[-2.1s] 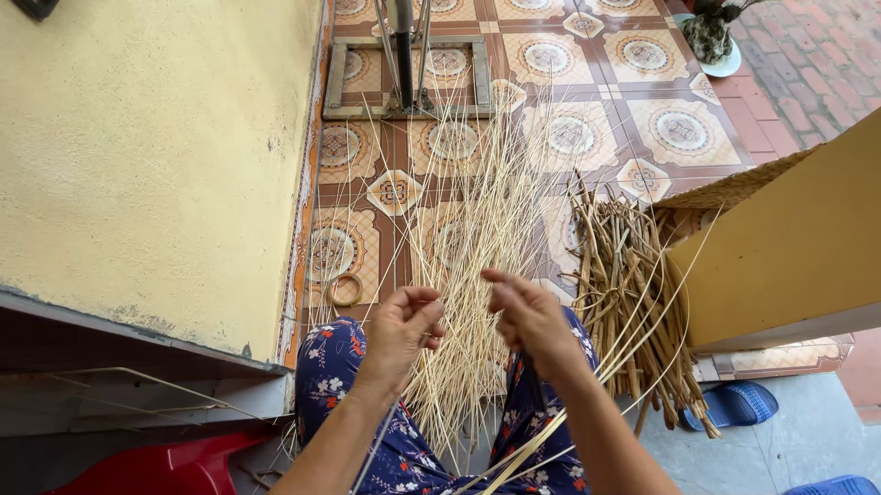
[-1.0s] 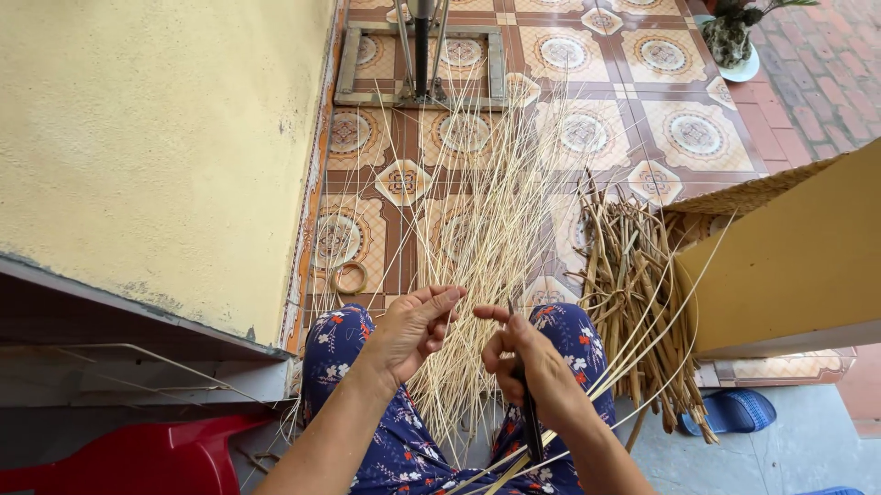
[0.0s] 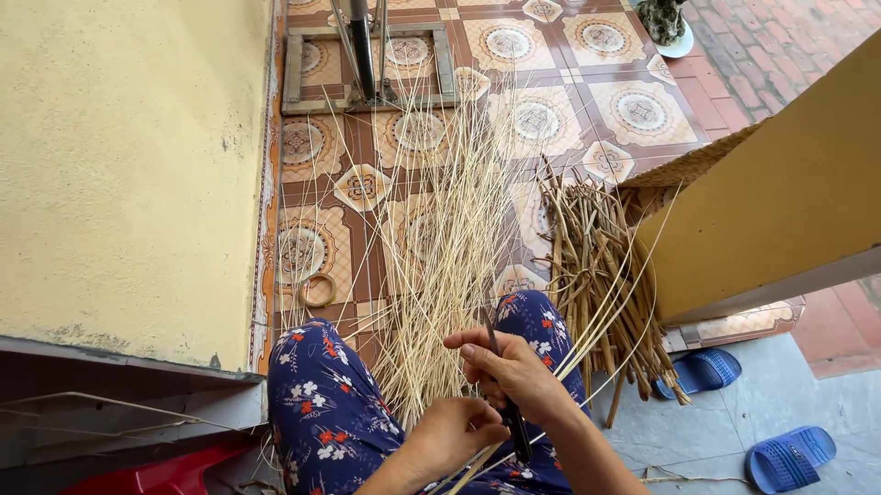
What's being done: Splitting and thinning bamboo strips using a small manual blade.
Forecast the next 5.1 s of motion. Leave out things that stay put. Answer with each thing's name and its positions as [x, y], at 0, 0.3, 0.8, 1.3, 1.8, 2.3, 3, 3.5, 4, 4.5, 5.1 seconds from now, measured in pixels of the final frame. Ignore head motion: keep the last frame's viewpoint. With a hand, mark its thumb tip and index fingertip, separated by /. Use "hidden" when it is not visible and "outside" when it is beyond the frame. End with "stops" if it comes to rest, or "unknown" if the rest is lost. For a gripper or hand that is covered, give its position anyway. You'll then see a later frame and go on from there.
small black-handled knife: [504, 385] [521, 385] [542, 379] [551, 383] [532, 394] [538, 411] [536, 416] [493, 339] [475, 353] [471, 374] [468, 373]
long pale bamboo strip: [516, 418] [512, 423] [505, 427] [505, 418] [494, 409] [359, 375] [358, 371] [441, 349] [426, 302] [439, 316] [436, 318]
left hand: [501, 430]/[492, 429] [499, 430]/[498, 434] [482, 435]/[486, 431] [474, 443]/[476, 441] [480, 411]/[475, 424] [384, 318]/[403, 315] [386, 311]/[393, 296] [442, 360]/[445, 349] [433, 324]/[429, 299] [442, 339]/[439, 307] [440, 341]/[431, 312]
right hand: [468, 346]/[450, 345] [489, 342]/[467, 339] [508, 337]/[487, 332] [516, 349]/[502, 344] [506, 397]/[509, 388] [528, 423]/[528, 415] [526, 415]/[506, 399] [457, 331]/[440, 321] [468, 324]/[436, 301] [472, 366]/[456, 309] [469, 367]/[454, 311]

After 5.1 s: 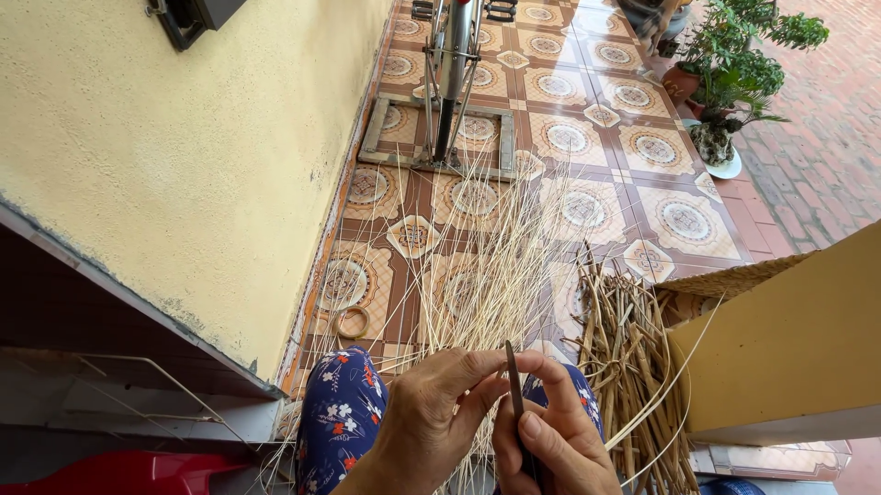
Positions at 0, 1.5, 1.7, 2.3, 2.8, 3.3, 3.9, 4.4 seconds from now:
small black-handled knife: [522, 421] [524, 407] [531, 404] [520, 401] [517, 404] [519, 401] stops
long pale bamboo strip: [501, 362] [508, 356] [512, 359] [502, 342] [499, 339] [496, 332] [493, 344] [493, 339]
left hand: [502, 385]/[504, 355] [500, 372]/[513, 348] [499, 376]/[508, 356] [495, 365]/[507, 349] [490, 366]/[505, 352] [490, 361]/[500, 343] [483, 369]/[491, 362] [482, 363]/[493, 353]
right hand: [527, 415]/[513, 359] [527, 388]/[514, 352] [537, 388]/[524, 345] [520, 379]/[505, 355] [516, 371]/[499, 352] [517, 367]/[501, 342] stops

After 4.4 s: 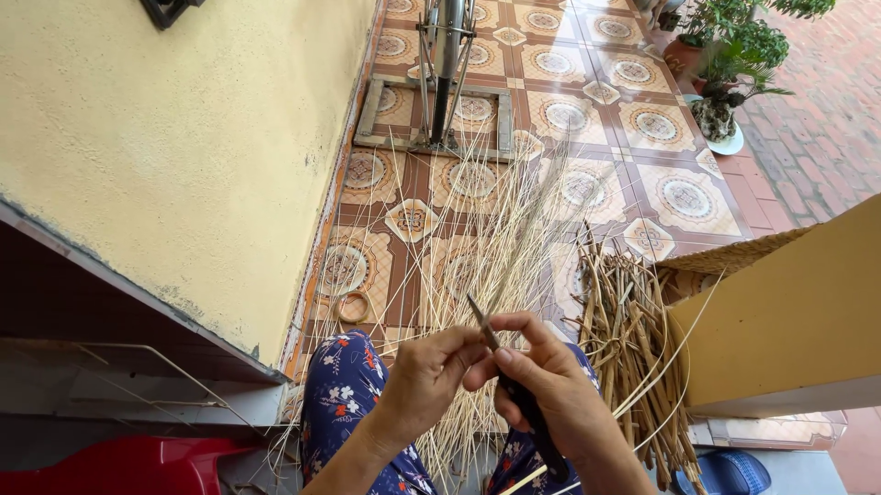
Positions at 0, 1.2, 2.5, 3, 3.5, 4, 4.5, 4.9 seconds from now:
long pale bamboo strip: [490, 323] [486, 317] [488, 316] [489, 310] [487, 291] [488, 278] [493, 266] [498, 260]
right hand: [511, 347]/[495, 323] [507, 345]/[490, 321] [504, 341]/[490, 320] [504, 340]/[489, 322] [499, 342]/[486, 325] stops

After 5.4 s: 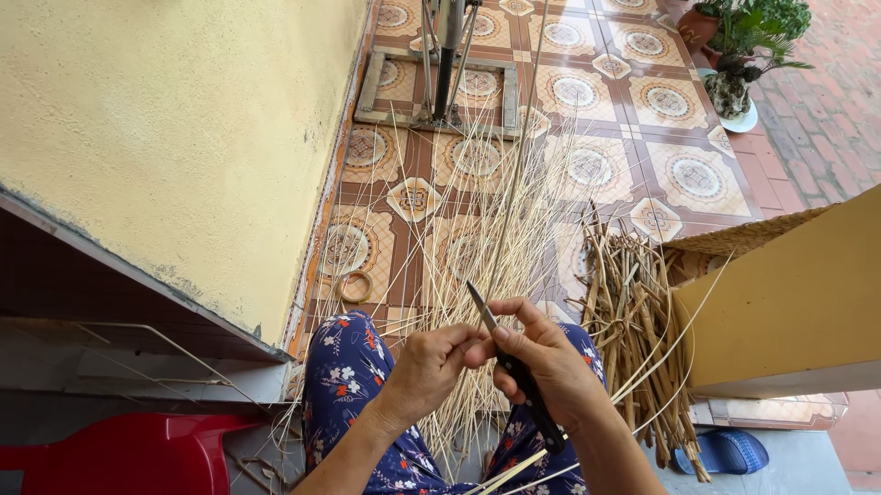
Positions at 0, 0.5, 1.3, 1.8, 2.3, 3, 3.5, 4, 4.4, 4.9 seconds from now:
small black-handled knife: [513, 364] [504, 369] [509, 371] [506, 372] [501, 379] [496, 386] [486, 393] [482, 401] [573, 361] [527, 383]
long pale bamboo strip: [501, 241] [483, 249] [486, 251] [481, 251] [478, 258] [467, 265] [437, 271] [442, 253] [417, 257] [434, 260]
left hand: [477, 341]/[484, 345] [479, 338]/[478, 352] [481, 359]/[478, 375] [478, 358]/[482, 362] [469, 358]/[475, 364] [464, 352]/[468, 356] [463, 308]/[447, 300] [445, 259]/[449, 265] [419, 263]/[427, 263] [430, 276]/[437, 278]
right hand: [506, 325]/[492, 312] [495, 329]/[485, 321] [497, 333]/[485, 319] [493, 334]/[481, 321] [485, 342]/[475, 332] [482, 346]/[469, 335] [472, 355]/[459, 345] [469, 371]/[460, 367] [576, 303]/[560, 281] [511, 351]/[493, 332]

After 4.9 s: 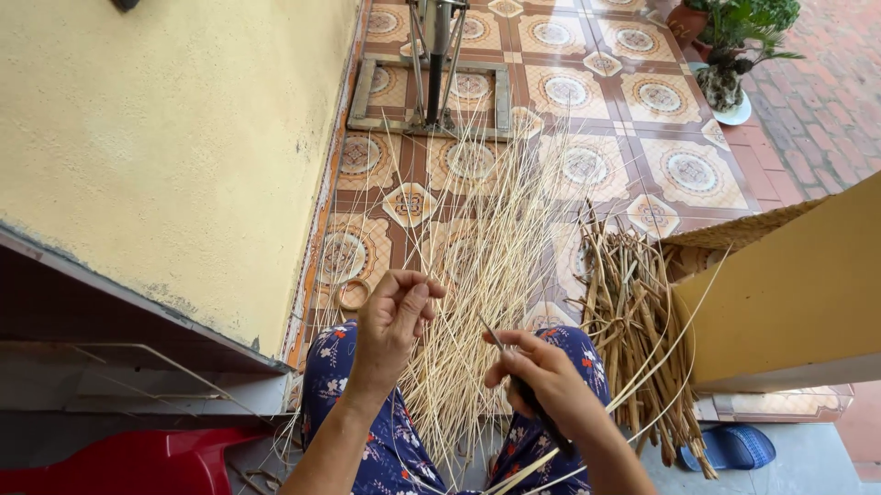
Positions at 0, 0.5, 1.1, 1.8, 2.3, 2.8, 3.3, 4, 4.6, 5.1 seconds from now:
small black-handled knife: [523, 388] [698, 258] [539, 391] [610, 314] [521, 374] [606, 257] [856, 432] hidden hidden hidden
long pale bamboo strip: [425, 268] [496, 301] [463, 286] [498, 324] [429, 181] [476, 299] [439, 229] [403, 205] [548, 393] [462, 335]
left hand: [422, 284]/[430, 285] [506, 307]/[515, 315] [476, 291]/[498, 281] [498, 339]/[502, 348] [413, 220]/[440, 213] [463, 305]/[479, 296] [436, 238]/[436, 235] [403, 227]/[407, 214] [527, 381]/[532, 354] [456, 348]/[463, 330]
right hand: [505, 356]/[488, 337] [723, 243]/[671, 205] [531, 372]/[489, 369] [623, 293]/[570, 270] [507, 308]/[494, 311] [628, 214]/[584, 193] outside/[871, 308] [660, 416]/[639, 404] [480, 383]/[475, 383] [477, 324]/[475, 305]

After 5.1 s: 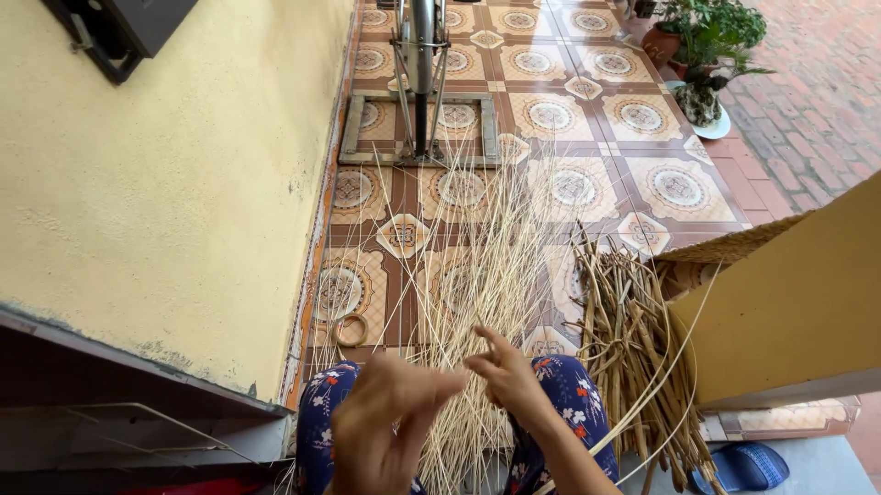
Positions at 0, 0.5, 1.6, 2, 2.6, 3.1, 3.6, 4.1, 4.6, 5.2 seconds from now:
small black-handled knife: hidden [526, 429] [509, 425] [510, 423] [515, 420] [526, 419] [506, 408] [508, 404] [519, 397] [507, 401]
long pale bamboo strip: [454, 382] [495, 358] [479, 363] [480, 365] [486, 363] [497, 362] [486, 350] [484, 335] [486, 337] [475, 328]
left hand: [449, 396]/[454, 378] [488, 371]/[487, 352] [484, 372]/[485, 353] [484, 373]/[483, 356] [487, 372]/[493, 353] [495, 377]/[498, 351] [483, 366]/[493, 345] [475, 363]/[484, 339] [480, 363]/[492, 346] [478, 359]/[483, 350]
right hand: [475, 355]/[472, 335] [529, 404]/[508, 347] [508, 410]/[494, 361] [505, 407]/[494, 364] [516, 398]/[499, 361] [523, 397]/[505, 353] [509, 382]/[490, 350] [502, 374]/[484, 345] [510, 366]/[490, 336] [496, 364]/[478, 339]

